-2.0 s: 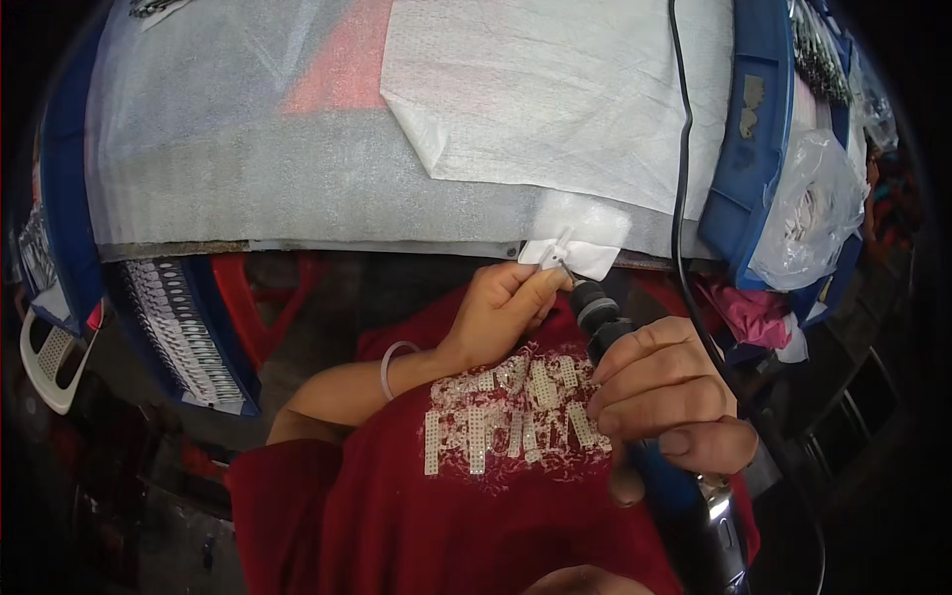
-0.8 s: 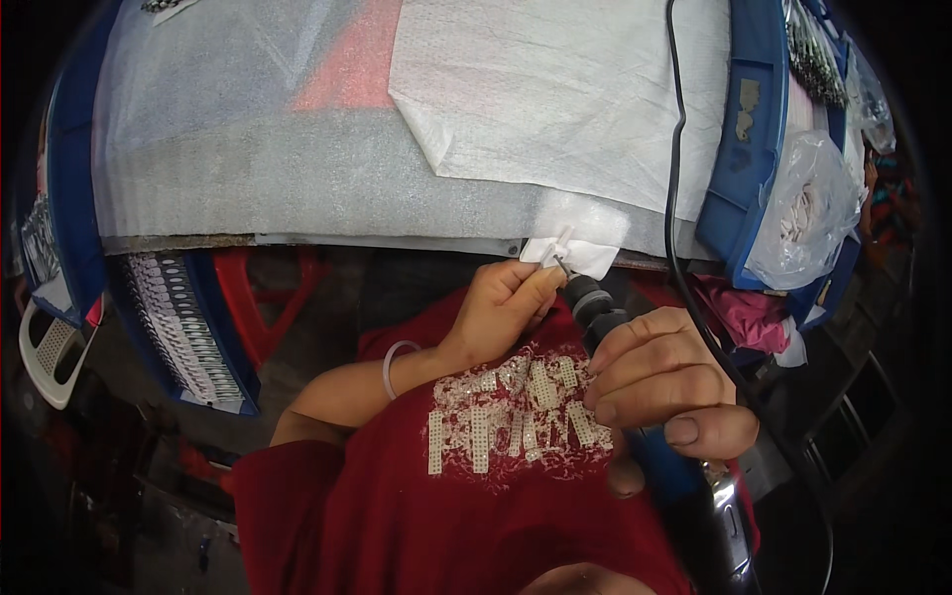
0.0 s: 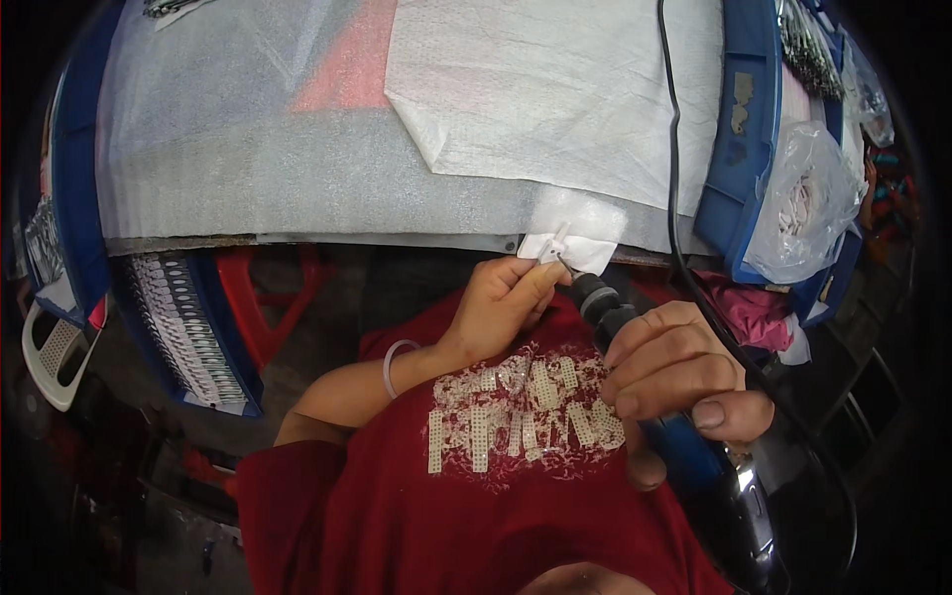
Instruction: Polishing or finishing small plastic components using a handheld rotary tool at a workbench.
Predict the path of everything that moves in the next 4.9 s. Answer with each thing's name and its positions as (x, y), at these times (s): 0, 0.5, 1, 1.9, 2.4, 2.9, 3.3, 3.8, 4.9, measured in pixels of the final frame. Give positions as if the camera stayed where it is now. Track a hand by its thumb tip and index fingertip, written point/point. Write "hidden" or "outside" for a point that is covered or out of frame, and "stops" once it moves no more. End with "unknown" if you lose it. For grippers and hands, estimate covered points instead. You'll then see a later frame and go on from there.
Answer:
black and blue corded rotary tool: (684, 443) (670, 453) (759, 400) (714, 342) (690, 317) (712, 327) (712, 339) (732, 339) (732, 358)
metal compass with pale pink plastic head: (550, 254) (549, 252) (550, 262) hidden outside hidden hidden hidden hidden
right hand: (607, 480)/(707, 405) (629, 437)/(663, 410) (715, 438)/(791, 340) (672, 330)/(706, 280) (634, 303)/(677, 263) (653, 307)/(690, 271) (657, 323)/(701, 288) (675, 316)/(726, 275) (677, 335)/(723, 291)

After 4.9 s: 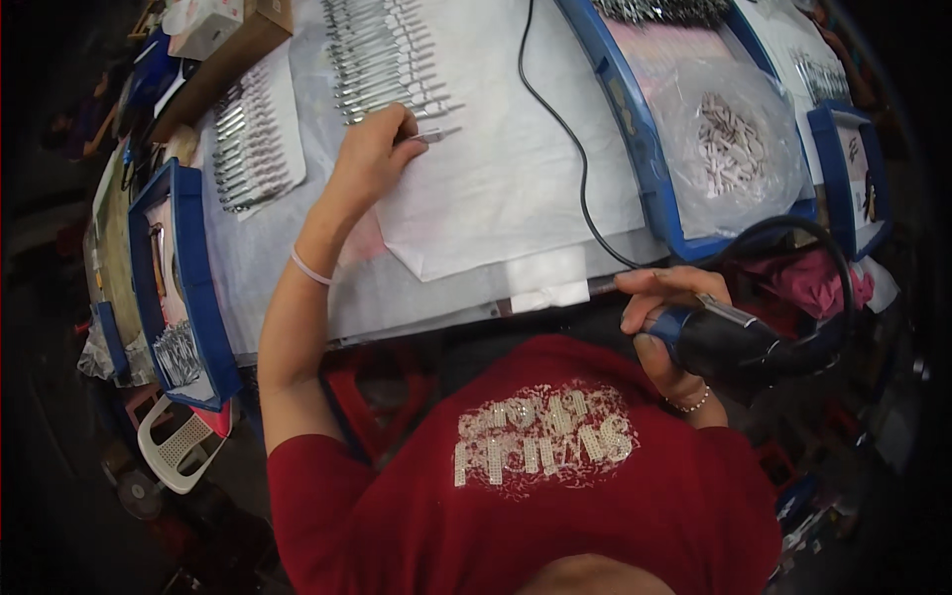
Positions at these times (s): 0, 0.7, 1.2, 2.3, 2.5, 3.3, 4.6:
black and blue corded rotary tool: (699, 339) (615, 314) (595, 310) (614, 398) (583, 369) (573, 263) (553, 401)
metal compass with pale pink plastic head: (419, 138) (546, 339) (543, 314) (552, 308) (551, 309) (547, 301) (563, 307)
left hand: (421, 145)/(408, 133) (537, 328)/(567, 342) (525, 298)/(557, 319) (556, 314)/(576, 324) (554, 313)/(573, 323) (533, 301)/(562, 324) (563, 320)/(581, 324)
right hand: (629, 337)/(652, 280) (576, 335)/(589, 296) (569, 334)/(577, 298) (579, 445)/(613, 376) (567, 429)/(550, 321) (551, 299)/(555, 262) (522, 426)/(542, 378)

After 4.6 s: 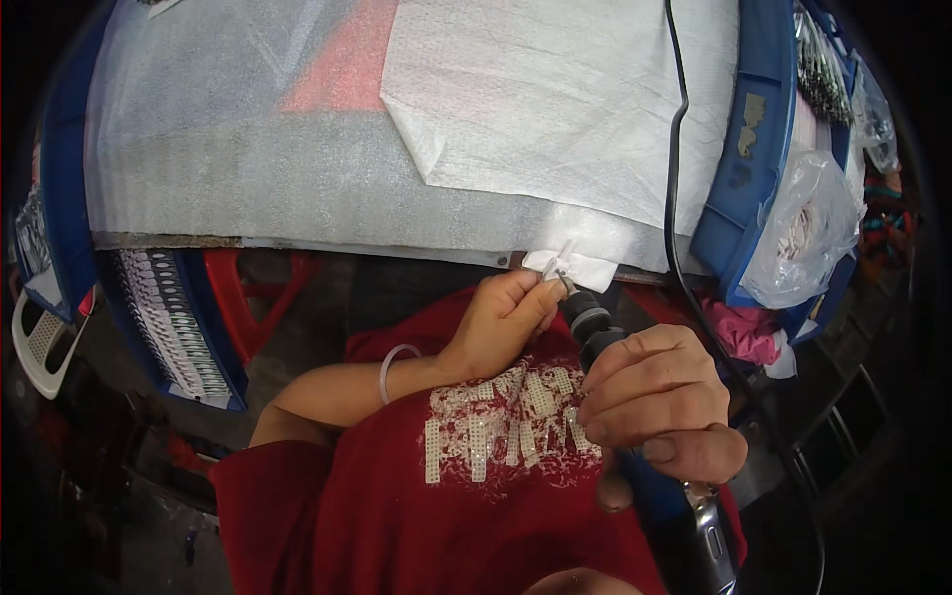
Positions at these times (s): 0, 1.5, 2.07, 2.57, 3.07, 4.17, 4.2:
black and blue corded rotary tool: (657, 477) (665, 474) (671, 462) (664, 480) (662, 465) (674, 466) (674, 466)
left hand: (551, 289)/(566, 299) (558, 280)/(567, 299) (559, 283)/(557, 310) (560, 280)/(556, 312) (559, 282)/(554, 313) (562, 283)/(568, 302) (562, 283)/(567, 302)
right hand: (586, 486)/(652, 448) (593, 498)/(675, 436) (598, 491)/(678, 426) (604, 491)/(665, 447) (587, 500)/(667, 438) (601, 488)/(673, 430) (598, 495)/(678, 430)

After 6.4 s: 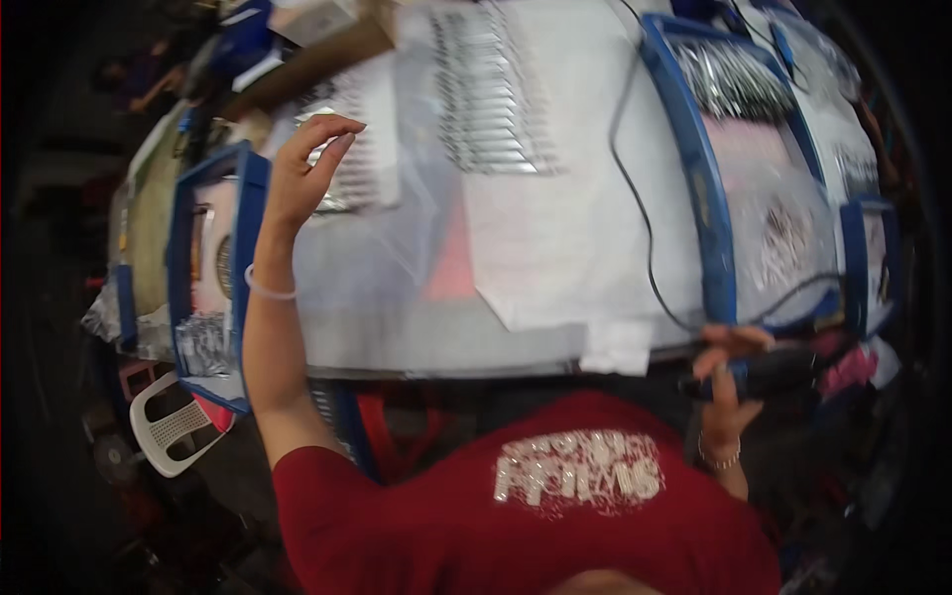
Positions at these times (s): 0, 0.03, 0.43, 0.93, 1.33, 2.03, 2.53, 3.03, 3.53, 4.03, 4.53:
black and blue corded rotary tool: (766, 372) (771, 374) (667, 365) (659, 354) (775, 411) (747, 422) (722, 421) (730, 434) (727, 412) (740, 423) (723, 409)
metal compass with pale pink plastic head: (513, 168) (513, 168) (513, 168) (513, 168) (513, 168) (528, 179) (521, 177) (521, 177) (521, 177) (528, 177) (581, 372)
left hand: (349, 154)/(358, 142) (371, 170)/(382, 157) (572, 396)/(591, 383) (575, 398)/(594, 380) (526, 212)/(535, 195) (530, 233)/(521, 219) (459, 394)/(463, 397) (470, 410)/(474, 405) (487, 390)/(482, 387) (521, 189)/(502, 178) (576, 379)/(588, 372)
right hand: (708, 367)/(731, 328) (711, 365)/(735, 328) (642, 385)/(657, 353) (640, 372)/(656, 342) (750, 415)/(774, 351) (692, 413)/(723, 368) (683, 439)/(707, 366) (688, 450)/(720, 387) (667, 425)/(696, 362) (678, 432)/(706, 374) (656, 415)/(683, 364)

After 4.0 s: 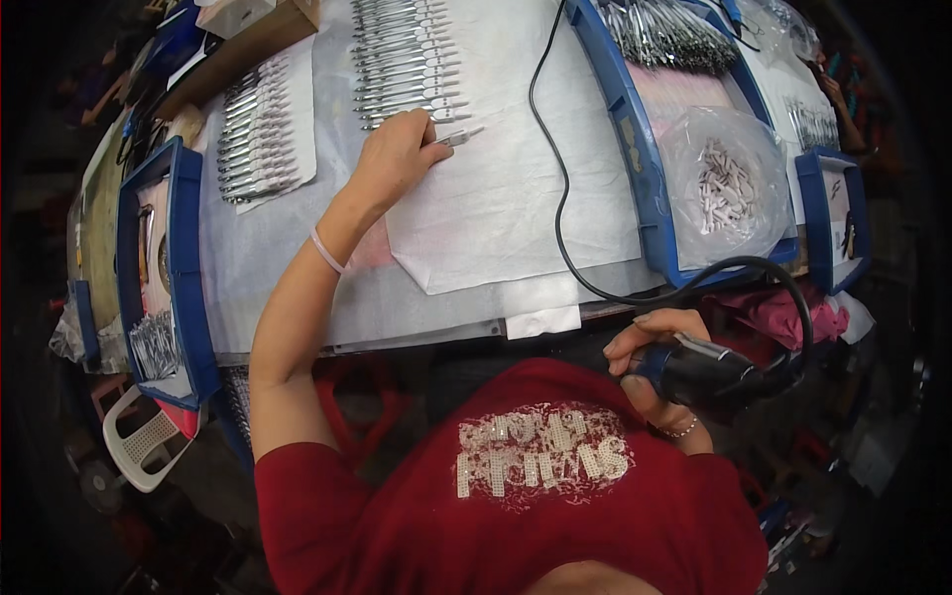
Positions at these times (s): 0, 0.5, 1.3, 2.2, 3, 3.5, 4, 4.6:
black and blue corded rotary tool: (690, 373) (669, 360) (579, 311) (599, 420) (574, 428) (560, 416) (582, 420) (575, 420)
metal compass with pale pink plastic head: (449, 140) (511, 330) (531, 335) (544, 333) stops
left hand: (443, 152)/(423, 143) (506, 338)/(520, 331) (517, 327)/(541, 353) (546, 341)/(564, 346) (544, 344)/(563, 352) (547, 343)/(554, 367) (545, 339)/(562, 350) (547, 341)/(564, 350)
right hand: (619, 386)/(644, 321) (594, 371)/(618, 313) (550, 338)/(551, 299) (566, 454)/(590, 389) (529, 445)/(547, 403) (526, 448)/(547, 385) (547, 438)/(569, 392) (542, 442)/(561, 392)

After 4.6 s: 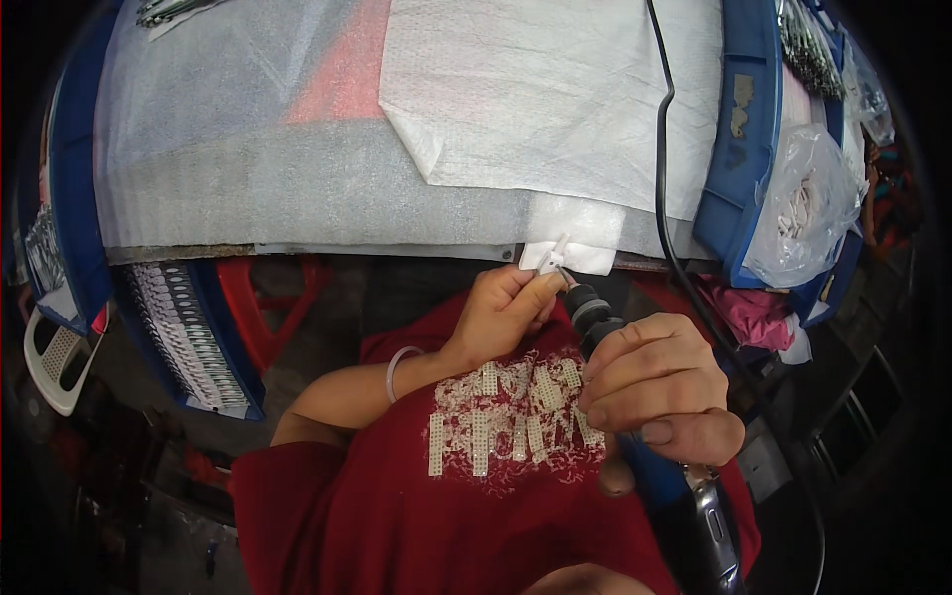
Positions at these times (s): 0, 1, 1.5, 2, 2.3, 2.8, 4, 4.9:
black and blue corded rotary tool: (659, 470) (662, 463) (645, 471) (676, 458) (662, 459) (726, 472) (763, 426) (734, 433)
left hand: (554, 277)/(568, 292) (551, 270)/(549, 310) (548, 273)/(544, 312) (553, 273)/(565, 294) (552, 271)/(550, 308) (558, 275)/(568, 297) unknown
right hand: (599, 477)/(651, 429) (609, 471)/(658, 431) (578, 479)/(640, 428) (621, 481)/(684, 424) (605, 480)/(669, 418) (662, 502)/(756, 426) (680, 395)/(785, 348) (653, 398)/(744, 362)

